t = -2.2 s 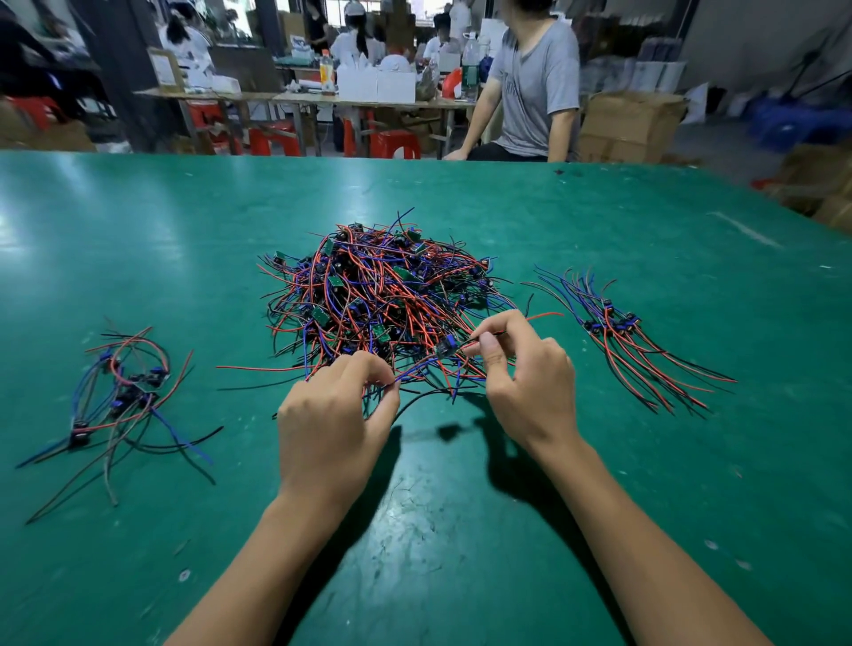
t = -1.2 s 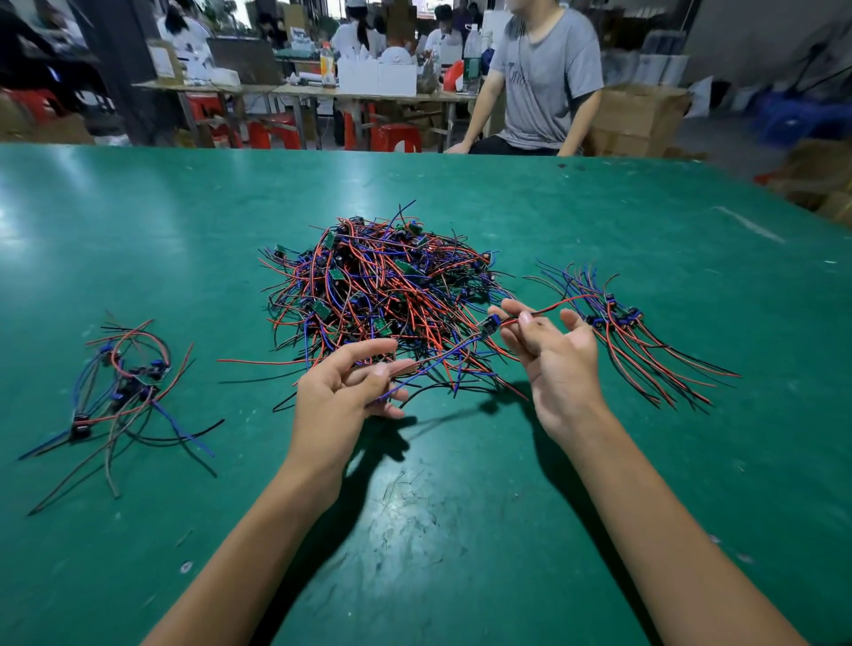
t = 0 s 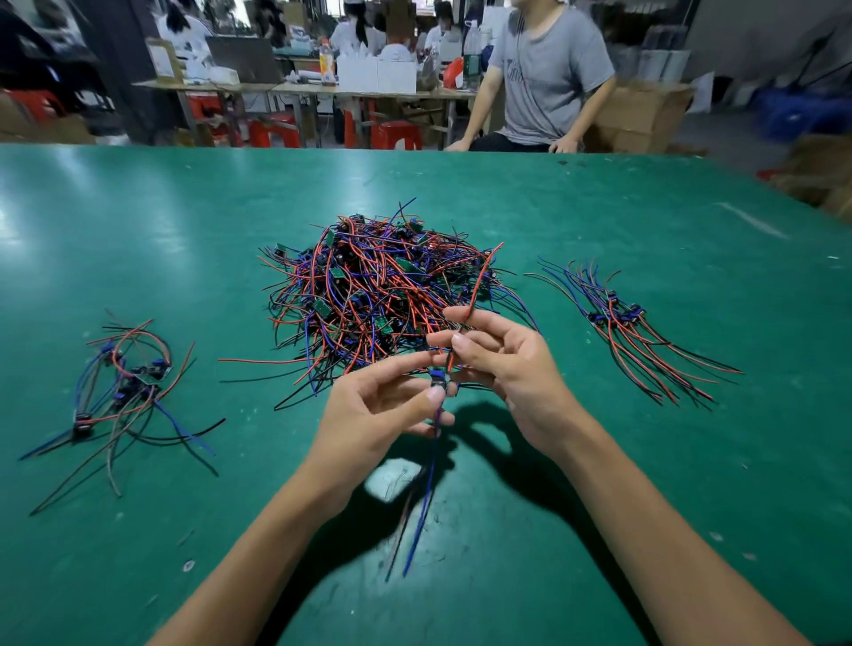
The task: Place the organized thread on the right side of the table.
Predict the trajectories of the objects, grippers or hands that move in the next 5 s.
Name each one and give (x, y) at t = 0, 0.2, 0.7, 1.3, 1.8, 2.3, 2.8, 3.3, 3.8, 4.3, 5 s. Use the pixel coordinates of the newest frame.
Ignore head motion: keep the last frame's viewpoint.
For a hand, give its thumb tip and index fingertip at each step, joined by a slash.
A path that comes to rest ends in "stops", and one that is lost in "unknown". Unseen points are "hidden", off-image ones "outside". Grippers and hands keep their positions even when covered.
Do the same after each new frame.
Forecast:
small circuit board with red, black and blue wires: (438, 380) (440, 384) (436, 390) (412, 398) (404, 394) (417, 408) (418, 413) (413, 415) (412, 414) (417, 417) (424, 400)
left hand: (438, 394)/(441, 359) (442, 406)/(441, 355) (433, 384)/(450, 373) (418, 376)/(425, 378) (411, 365)/(415, 363) (428, 377)/(432, 378) (426, 380)/(436, 385) (430, 383)/(429, 381) (427, 379)/(432, 382) (430, 387)/(434, 386) (424, 376)/(438, 372)
right hand: (450, 338)/(443, 314) (460, 326)/(445, 315) (453, 333)/(435, 326) (444, 345)/(437, 349) (441, 340)/(446, 353) (442, 339)/(438, 353) (437, 345)/(431, 355) (431, 348)/(439, 355) (440, 338)/(430, 345) (425, 350)/(408, 365) (422, 343)/(398, 350)

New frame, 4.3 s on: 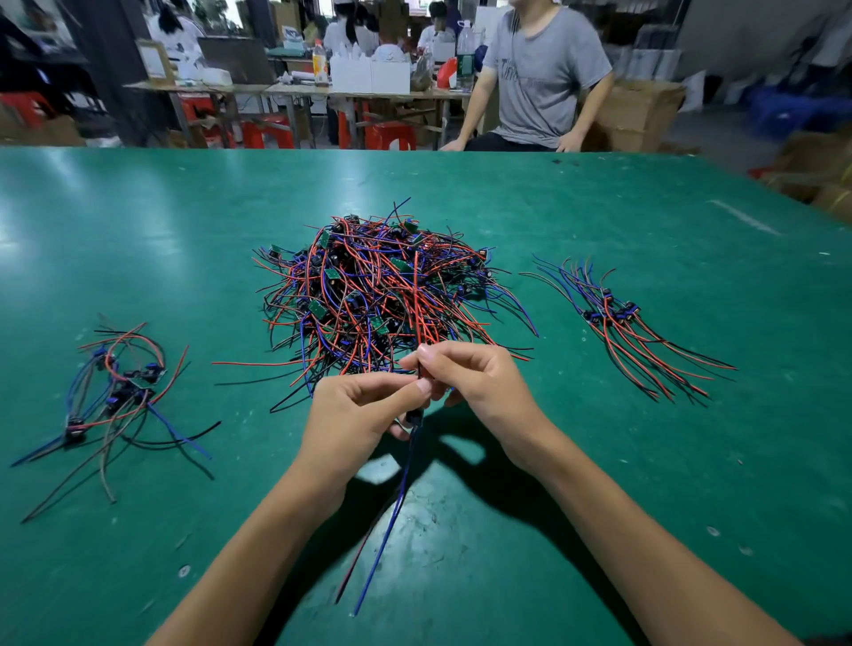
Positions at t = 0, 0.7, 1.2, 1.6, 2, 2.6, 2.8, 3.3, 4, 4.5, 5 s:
small circuit board with red, black and blue wires: (414, 417) (421, 399) (422, 424) (436, 445) (435, 447) (418, 418) (421, 424) (412, 382) (439, 344) (425, 401) (427, 411)
left hand: (426, 387)/(431, 385) (420, 375)/(435, 371) (427, 399)/(435, 403) (446, 422)/(454, 427) (444, 423)/(455, 426) (422, 396)/(436, 409) (433, 402)/(443, 416) (400, 366)/(422, 362) (416, 369)/(413, 341) (420, 380)/(427, 365) (429, 382)/(440, 393)
right hand: (421, 350)/(404, 365) (418, 343)/(394, 350) (422, 354)/(398, 369) (463, 335)/(441, 340) (483, 315)/(453, 324) (420, 361)/(395, 378) (424, 362)/(400, 378) (435, 339)/(422, 337) (449, 324)/(433, 314) (427, 358)/(414, 357) (426, 354)/(409, 361)

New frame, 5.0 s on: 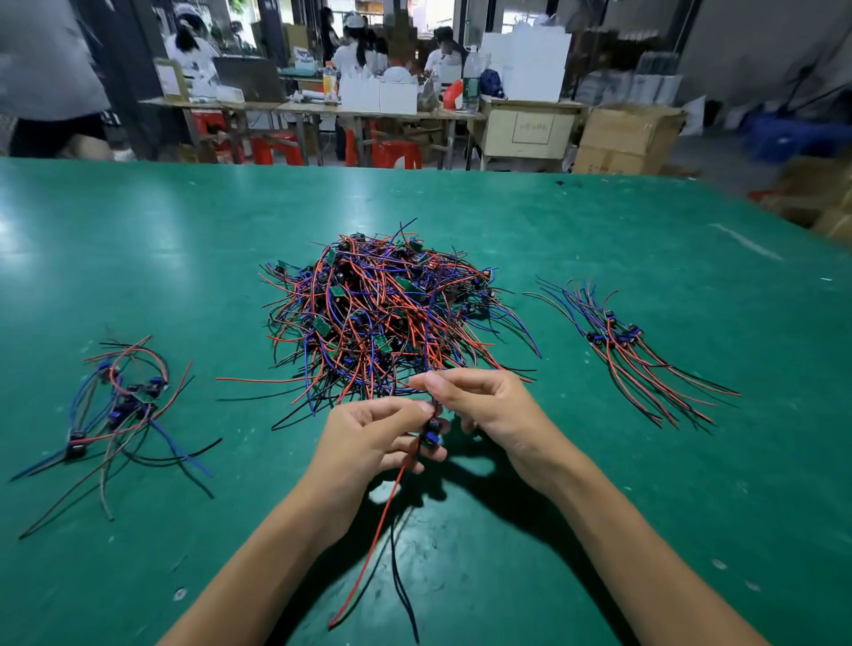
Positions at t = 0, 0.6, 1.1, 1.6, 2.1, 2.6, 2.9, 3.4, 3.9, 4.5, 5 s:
small circuit board with red, black and blue wires: (431, 434) (431, 423) (417, 444) (429, 470) (413, 443) (434, 448) (450, 409) (483, 390) (518, 384) (565, 357) (604, 335)
left hand: (433, 405)/(444, 416) (431, 396)/(445, 400) (427, 420)/(433, 436) (453, 444)/(435, 463) (420, 415)/(429, 433) (448, 418)/(460, 431) (427, 409)/(447, 405) (464, 436)/(450, 404) (432, 408)/(443, 404) (363, 372)/(372, 374) (373, 375)/(382, 374)
right hand: (431, 377)/(414, 382) (424, 363)/(410, 383) (423, 383)/(400, 394) (474, 354)/(455, 355) (416, 382)/(388, 399) (457, 340)/(424, 369) (465, 345)/(439, 359) (498, 333)/(484, 314) (513, 322)/(494, 321) (580, 319)/(602, 310) (520, 310)/(519, 323)

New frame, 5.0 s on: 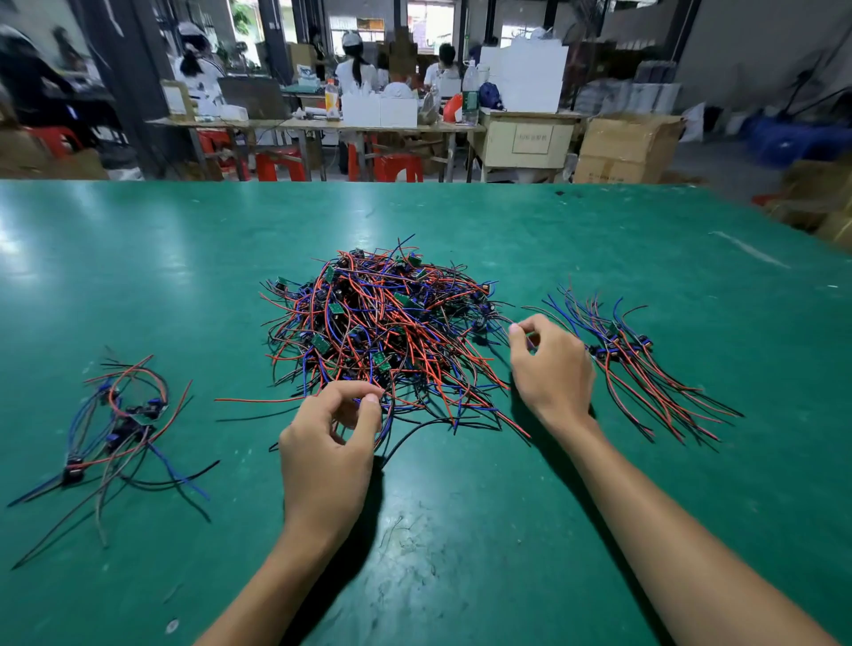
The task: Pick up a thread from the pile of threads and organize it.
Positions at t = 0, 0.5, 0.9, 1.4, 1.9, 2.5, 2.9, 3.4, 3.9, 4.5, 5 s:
small circuit board with red, black and blue wires: (479, 329) (462, 316) (478, 308) (432, 348) (400, 323) (256, 298) (227, 335) (261, 318) (174, 331) (167, 330) (231, 345)
left hand: (370, 396)/(379, 394) (450, 347)/(452, 300) (467, 327)/(485, 332) (420, 377)/(428, 355) (390, 341)/(400, 336) (252, 309)/(271, 314) (201, 392)/(128, 395) (249, 360)/(248, 333) (182, 370)/(151, 379) (264, 358)/(251, 338) (172, 329)/(191, 376)
right hand: (519, 325)/(518, 338) (518, 314)/(505, 307) (563, 292)/(555, 287) (499, 333)/(495, 326) (469, 354)/(466, 357) (402, 399)/(402, 424) (395, 415)/(399, 436) (397, 414)/(397, 438) (397, 415)/(395, 437) (394, 414)/(397, 435) (453, 369)/(462, 347)

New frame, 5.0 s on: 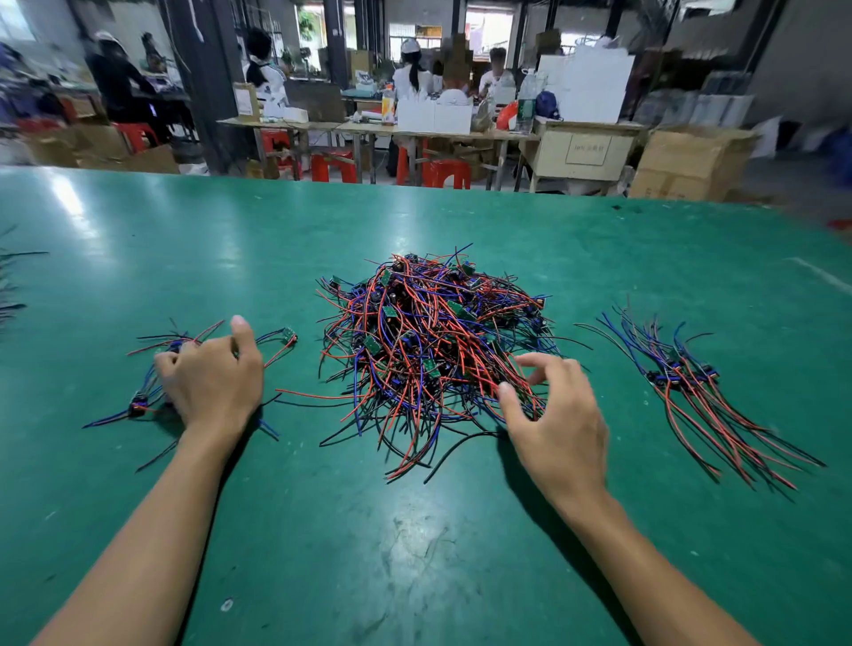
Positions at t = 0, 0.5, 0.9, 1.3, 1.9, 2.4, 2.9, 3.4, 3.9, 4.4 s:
small circuit board with red, black and blue wires: hidden hidden hidden hidden hidden hidden (509, 352) (426, 368) (422, 363) (220, 346)
left hand: (238, 319)/(249, 365) (344, 334)/(342, 357) (402, 368)/(392, 392) (400, 369)/(398, 388) (337, 308)/(354, 311) (338, 381)/(345, 378) (369, 374)/(351, 407) (454, 385)/(457, 366) (419, 365)/(426, 352) (227, 347)/(223, 334)
right hand: (505, 383)/(516, 361) (527, 393)/(522, 384) (531, 386)/(519, 401) (533, 394)/(525, 381) (502, 373)/(510, 341) (518, 399)/(518, 383) (553, 376)/(539, 367) (490, 390)/(481, 382) (496, 388)/(486, 380) (499, 389)/(486, 382)

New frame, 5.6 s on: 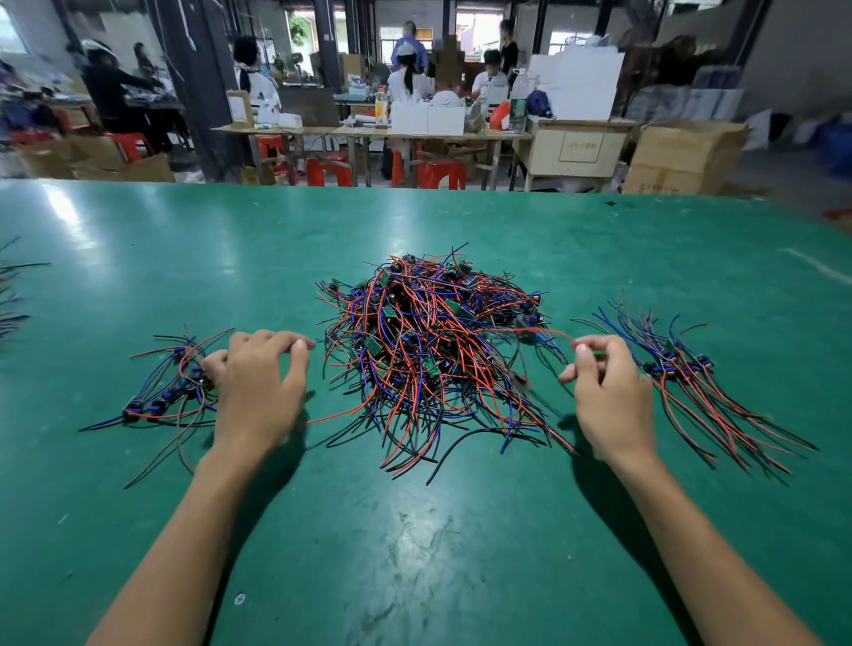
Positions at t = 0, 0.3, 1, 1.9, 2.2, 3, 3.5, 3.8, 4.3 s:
small circuit board with red, black and blue wires: (490, 333) (475, 297) (411, 350) (216, 360) (228, 350) (228, 350) (228, 350) (228, 350) hidden
small circuit board with red, black and blue wires: hidden hidden hidden hidden hidden (523, 369) (497, 368) (425, 354) (252, 290)
left hand: (296, 340)/(312, 347) (425, 365)/(439, 350) (421, 367)/(423, 342) (245, 367)/(220, 337) (319, 377)/(314, 370) (400, 373)/(404, 378) (473, 394)/(477, 367) (438, 371)/(457, 368) (266, 310)/(275, 303)
right hand: (581, 346)/(574, 347) (545, 349)/(544, 346) (471, 398)/(461, 397) (466, 412)/(450, 407) (545, 364)/(546, 352) (562, 341)/(562, 351) (561, 353)/(548, 364) (471, 401)/(469, 405) (483, 398)/(478, 372)

